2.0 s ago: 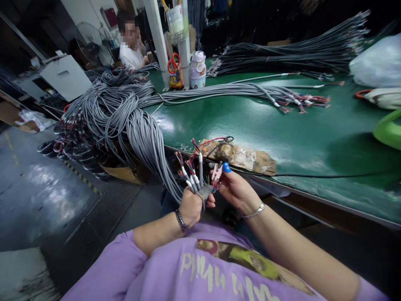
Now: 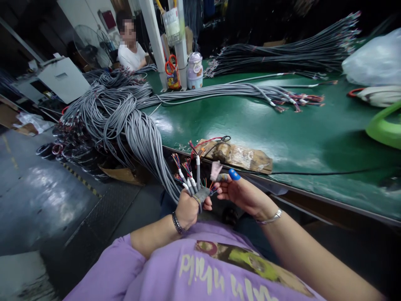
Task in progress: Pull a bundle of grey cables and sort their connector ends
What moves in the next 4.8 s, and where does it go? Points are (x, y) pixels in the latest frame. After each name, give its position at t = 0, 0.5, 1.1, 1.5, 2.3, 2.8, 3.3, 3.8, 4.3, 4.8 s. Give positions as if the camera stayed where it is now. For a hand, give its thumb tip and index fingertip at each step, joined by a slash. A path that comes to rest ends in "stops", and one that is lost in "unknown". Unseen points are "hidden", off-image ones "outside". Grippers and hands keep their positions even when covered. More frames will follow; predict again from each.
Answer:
bundle of grey cables: (192, 187) (198, 192) (195, 189) (195, 185) (196, 185) (195, 184) (196, 184) (193, 188) (194, 190) (189, 188)
left hand: (211, 187)/(209, 197) (216, 196)/(213, 206) (212, 192)/(210, 200) (215, 186)/(213, 193) (216, 187)/(213, 194) (213, 183)/(213, 191) (214, 183)/(213, 193) (211, 189)/(209, 199) (212, 192)/(211, 200) (205, 187)/(205, 194)
right hand: (228, 171)/(218, 181) (215, 188)/(219, 193) (220, 182)/(216, 187) (217, 169)/(212, 180) (225, 159)/(213, 171) (225, 164)/(215, 173) (222, 162)/(211, 169) (220, 174)/(212, 184) (210, 190)/(213, 192) (205, 185)/(210, 188)

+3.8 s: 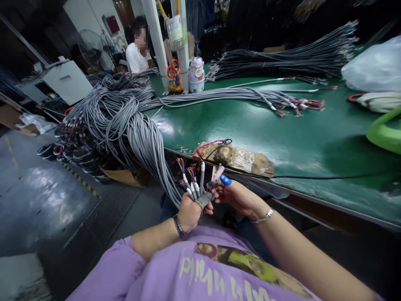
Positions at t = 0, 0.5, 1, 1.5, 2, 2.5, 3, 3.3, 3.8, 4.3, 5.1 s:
left hand: (212, 192)/(210, 202) (214, 195)/(212, 203) (207, 189)/(206, 197) (210, 188)/(209, 194) (211, 187)/(212, 193) (213, 188)/(213, 194) (212, 191)/(211, 199) (212, 192)/(210, 204) (216, 198)/(211, 206) (209, 191)/(207, 201) (212, 188)/(211, 194)
right hand: (221, 176)/(213, 187) (212, 192)/(214, 195) (207, 188)/(211, 191) (225, 170)/(217, 181) (221, 166)/(214, 175) (223, 166)/(213, 175) (220, 171)/(214, 179) (212, 194)/(213, 194) (209, 194)/(213, 198) (215, 191)/(217, 196) (220, 165)/(213, 174)

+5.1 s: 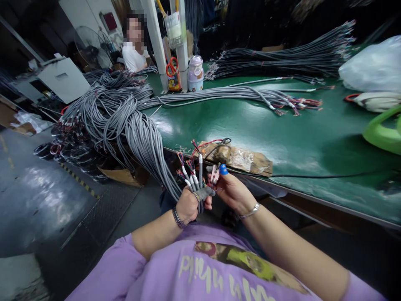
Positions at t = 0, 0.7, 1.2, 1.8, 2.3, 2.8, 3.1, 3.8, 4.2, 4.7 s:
left hand: (212, 187)/(210, 193) (209, 192)/(208, 198) (212, 196)/(209, 203) (209, 194)/(208, 202) (208, 191)/(207, 199) (209, 194)/(207, 202) (209, 194)/(207, 201) (207, 192)/(206, 199) (208, 194)/(207, 202) (215, 199)/(208, 206)
right hand: (219, 164)/(212, 173) (225, 176)/(213, 185) (211, 194)/(215, 196) (211, 192)/(213, 189) (212, 192)/(214, 184) (214, 190)/(216, 184) (211, 193)/(215, 187) (228, 185)/(230, 187) (211, 192)/(214, 197) (211, 193)/(214, 197)

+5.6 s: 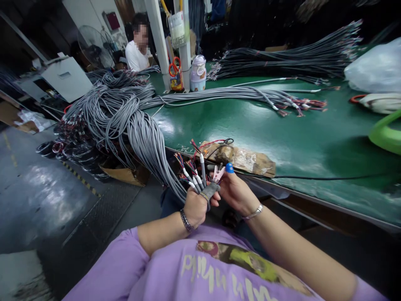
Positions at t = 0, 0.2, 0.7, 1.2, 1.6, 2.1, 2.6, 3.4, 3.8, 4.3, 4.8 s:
bundle of grey cables: (197, 185) (198, 185) (197, 188) (191, 185) (197, 186) (194, 189) (192, 188) (203, 205) (179, 190) (186, 192) (187, 195)
left hand: (216, 184)/(217, 190) (218, 184)/(218, 190) (216, 188)/(216, 195) (210, 181)/(208, 188) (214, 185)/(211, 194) (211, 189)/(210, 195) (208, 190)/(212, 193) (224, 222)/(217, 218) (194, 190)/(199, 193) (203, 196)/(203, 201) (203, 198)/(203, 204)

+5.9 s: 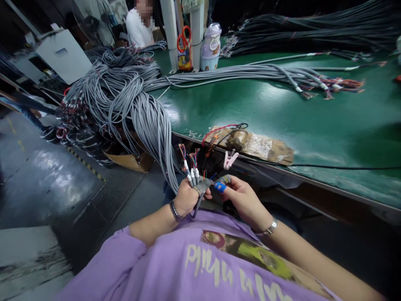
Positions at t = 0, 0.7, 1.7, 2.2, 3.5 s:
bundle of grey cables: (193, 180) (199, 184) (195, 181) (194, 180) (204, 178)
left hand: (213, 181)/(209, 190) (219, 190)/(210, 197) (211, 182)/(210, 193) (211, 180)/(209, 192) (225, 188)/(216, 194)
right hand: (215, 183)/(220, 188) (211, 184)/(212, 185) (215, 182)/(218, 187) (216, 183)/(219, 188) (245, 156)/(233, 167)

